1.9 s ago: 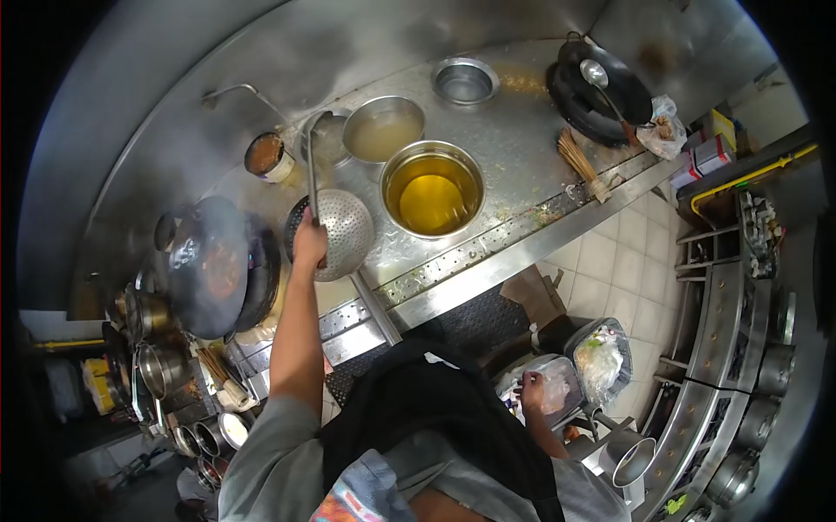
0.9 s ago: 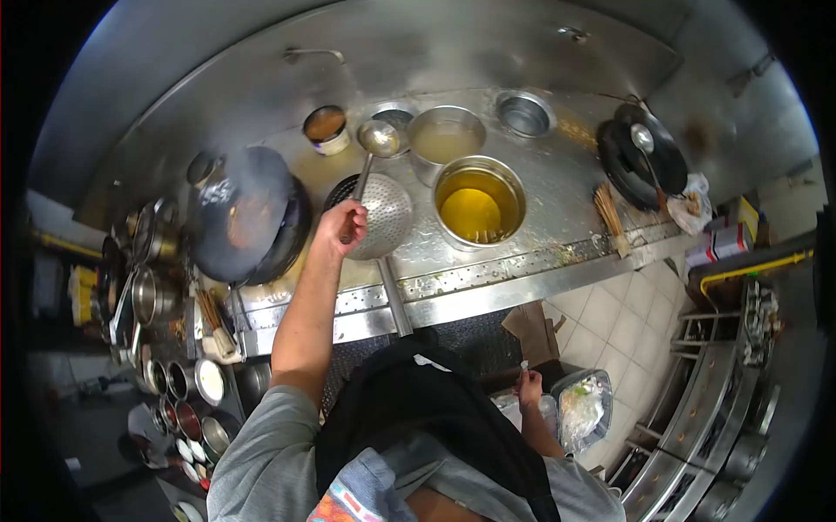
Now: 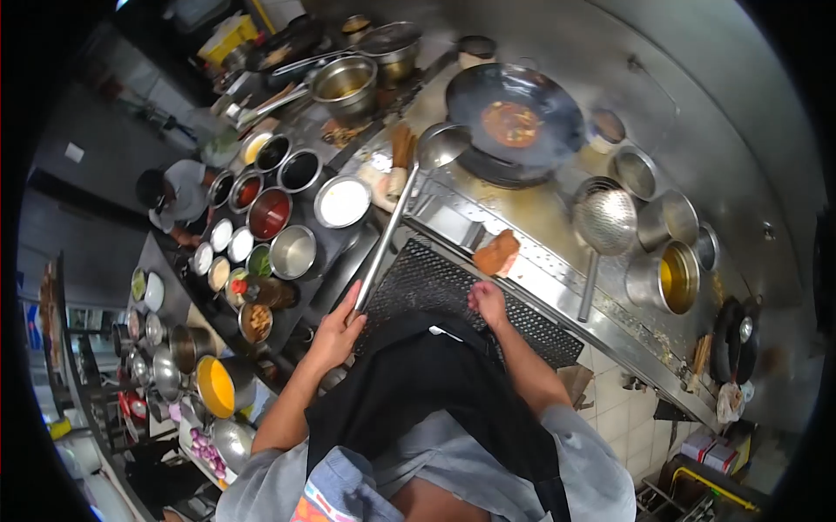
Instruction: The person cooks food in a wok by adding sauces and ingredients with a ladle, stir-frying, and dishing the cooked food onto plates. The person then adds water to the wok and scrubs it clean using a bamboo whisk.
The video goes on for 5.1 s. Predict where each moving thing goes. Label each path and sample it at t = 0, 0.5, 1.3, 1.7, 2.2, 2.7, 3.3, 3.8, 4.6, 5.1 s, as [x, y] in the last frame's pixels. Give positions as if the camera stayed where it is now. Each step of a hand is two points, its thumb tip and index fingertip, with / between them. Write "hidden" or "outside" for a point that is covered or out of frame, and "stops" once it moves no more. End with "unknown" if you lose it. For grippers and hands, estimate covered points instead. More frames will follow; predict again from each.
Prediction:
long steel ladle: [405, 198] [305, 230] [315, 224] [323, 226] [325, 224] [322, 219] [309, 216] stops
left hand: [363, 321]/[357, 285] [310, 317]/[295, 289] [316, 318]/[302, 284] [325, 322]/[311, 287] [326, 317]/[314, 282] [320, 313]/[309, 278] [297, 294]/[288, 269] [313, 297]/[301, 272] [286, 290]/[292, 275] [285, 296]/[289, 278]
right hand: [474, 286]/[471, 288] [356, 215]/[356, 220] [358, 215]/[356, 214] [360, 210]/[359, 212] [363, 211]/[359, 211] [363, 210]/[361, 210] [365, 210]/[363, 211] [363, 208]/[360, 209] [367, 211]/[366, 213] [367, 211]/[366, 213]

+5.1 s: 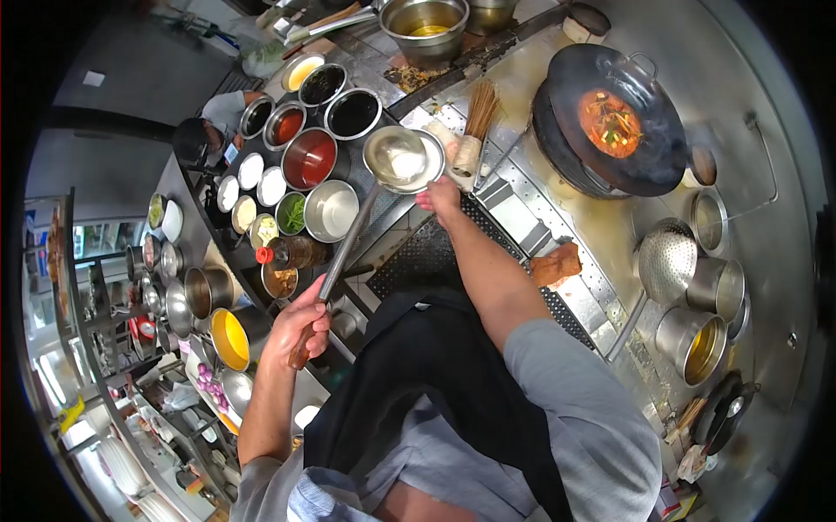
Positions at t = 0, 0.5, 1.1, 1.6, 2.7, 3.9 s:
long steel ladle: [364, 211] [458, 142] [605, 136] [604, 131] [550, 106] [360, 187]
left hand: [321, 307]/[327, 276] [385, 256]/[387, 209] [543, 177]/[563, 150] [541, 151]/[558, 128] [483, 154]/[499, 123] [326, 294]/[322, 255]
right hand: [427, 182]/[425, 183] [462, 220]/[461, 223] [553, 293]/[552, 288] [530, 292]/[531, 287] [519, 271]/[518, 265] [425, 178]/[422, 182]

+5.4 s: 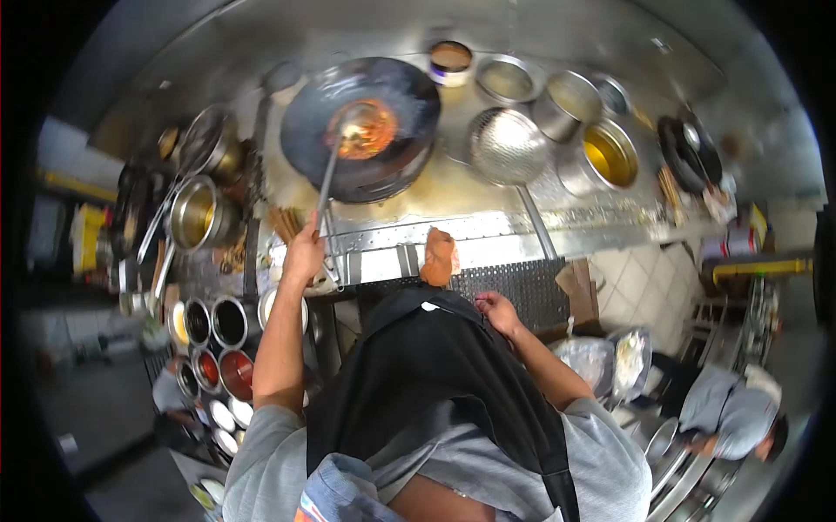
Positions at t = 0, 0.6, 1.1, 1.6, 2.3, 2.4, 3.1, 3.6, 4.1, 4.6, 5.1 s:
long steel ladle: [329, 170] [338, 169] [361, 180] [354, 177] [345, 173] [348, 189] [302, 171] [288, 162] [318, 192] [358, 176] [371, 195]
small steel bowl for carrot strips and sliced ingredients: hidden outside outside outside outside outside [446, 144] [349, 88] [552, 236] [553, 489] [551, 487]
large steel bowl for fried pieces: hidden outside outside outside outside outside outside outside outside outside [510, 517]
left hand: [319, 241]/[313, 212] [315, 213]/[312, 186] [355, 227]/[350, 212] [380, 237]/[372, 237] [338, 228]/[339, 211] [342, 237]/[343, 220] [292, 251]/[285, 224] [275, 263]/[265, 231] [267, 261]/[274, 231] [323, 233]/[326, 206] [343, 251]/[343, 222]
right hand: [478, 300]/[475, 299] [498, 461]/[497, 459] outside outside outside outside [478, 149]/[490, 152] [370, 104]/[368, 100] [564, 273]/[563, 277] [540, 508]/[534, 504] outside

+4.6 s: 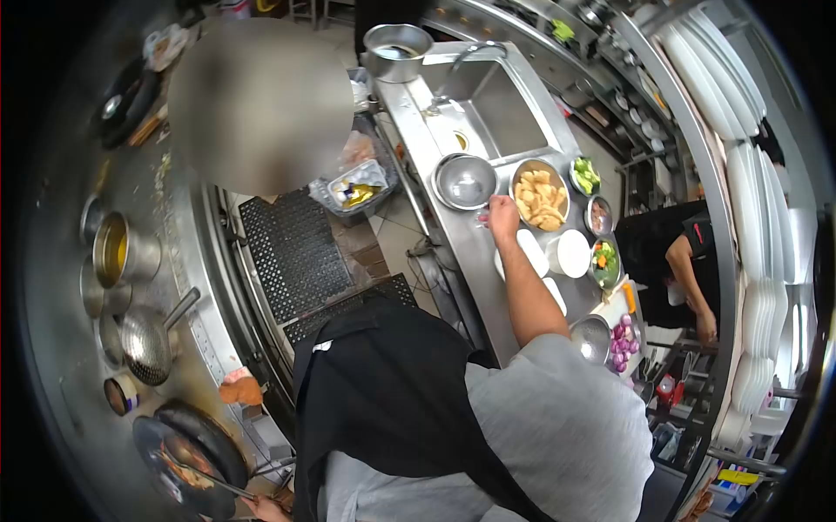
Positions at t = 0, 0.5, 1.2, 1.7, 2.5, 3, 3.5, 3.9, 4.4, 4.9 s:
long steel ladle: [209, 478] [210, 474] [229, 519] outside outside [176, 498] [179, 495] [201, 496] [238, 519] outside
orange cloth: [242, 389] [242, 389] [242, 389] [242, 389] [242, 389] [242, 389] [242, 389] [242, 389] [239, 394] [206, 432]
large steel bowl for fried pieces: [539, 196] [534, 200] [469, 118] [144, 414] [120, 397] [469, 170] [542, 185] hidden hidden hidden
left hand: [256, 493]/[241, 492] [256, 484]/[240, 484] [246, 516]/outside outside outside [209, 493]/[205, 502] [213, 486]/[205, 491] [267, 504]/[251, 510] outside outside
right hand: [492, 196]/[489, 205] [566, 210]/[569, 212] [513, 117]/[512, 119] [122, 395]/[122, 380] [119, 373]/[124, 365] [477, 203]/[476, 205] [530, 200]/[523, 196] [254, 267]/[254, 261] [243, 404]/[220, 389] [188, 442]/[203, 448]

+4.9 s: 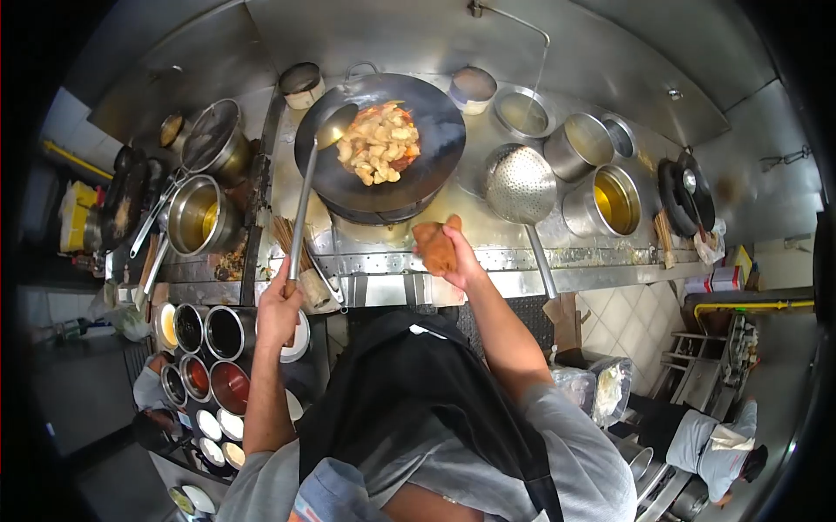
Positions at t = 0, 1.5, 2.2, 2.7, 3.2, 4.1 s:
long steel ladle: [304, 193] [348, 254] [353, 239] [332, 249] [327, 259] [350, 254]
black wok with food: [379, 142] [397, 174] [392, 161] [386, 152] [387, 164] [395, 180]
orange cloth: [436, 245] [431, 258] [417, 243] [412, 221] [415, 238] [435, 276]
left hand: [299, 292]/[288, 260] [316, 374]/[309, 332] [324, 332]/[321, 294] [296, 356]/[292, 311] [284, 356]/[282, 314] [330, 360]/[322, 322]
right hand: [446, 227]/[422, 231] [429, 249]/[418, 248] [418, 232]/[409, 235] [412, 209]/[404, 213] [413, 223]/[405, 226] [434, 266]/[420, 267]

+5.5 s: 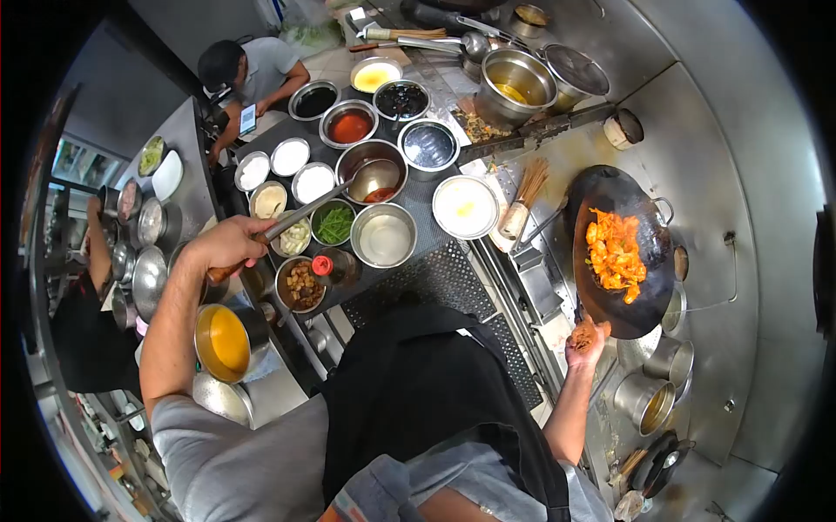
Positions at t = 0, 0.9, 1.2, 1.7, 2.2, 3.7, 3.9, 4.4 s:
long steel ladle: [311, 206] [316, 204] [318, 196] [326, 210] [326, 213] [639, 256] [624, 249] [622, 248]
black wok with food: [623, 254] [621, 251] [622, 252] [622, 254] [623, 256] [649, 251] stops
orange cloth: [585, 335] [581, 331] [582, 331] [582, 330] [586, 330] [610, 290] [600, 300] [599, 298]
left hand: [263, 253]/[281, 225] [265, 272]/[277, 242] [273, 273]/[279, 234] [287, 259]/[296, 240] [269, 287]/[283, 263] [595, 250]/[611, 239] [573, 259]/[592, 246] [562, 259]/[587, 244]
right hand: [598, 321]/[589, 312] [594, 318]/[587, 309] [596, 320]/[587, 310] [597, 321]/[590, 312] [596, 320]/[586, 309] [622, 283]/[617, 278] [608, 295]/[603, 288] [606, 294]/[600, 289]

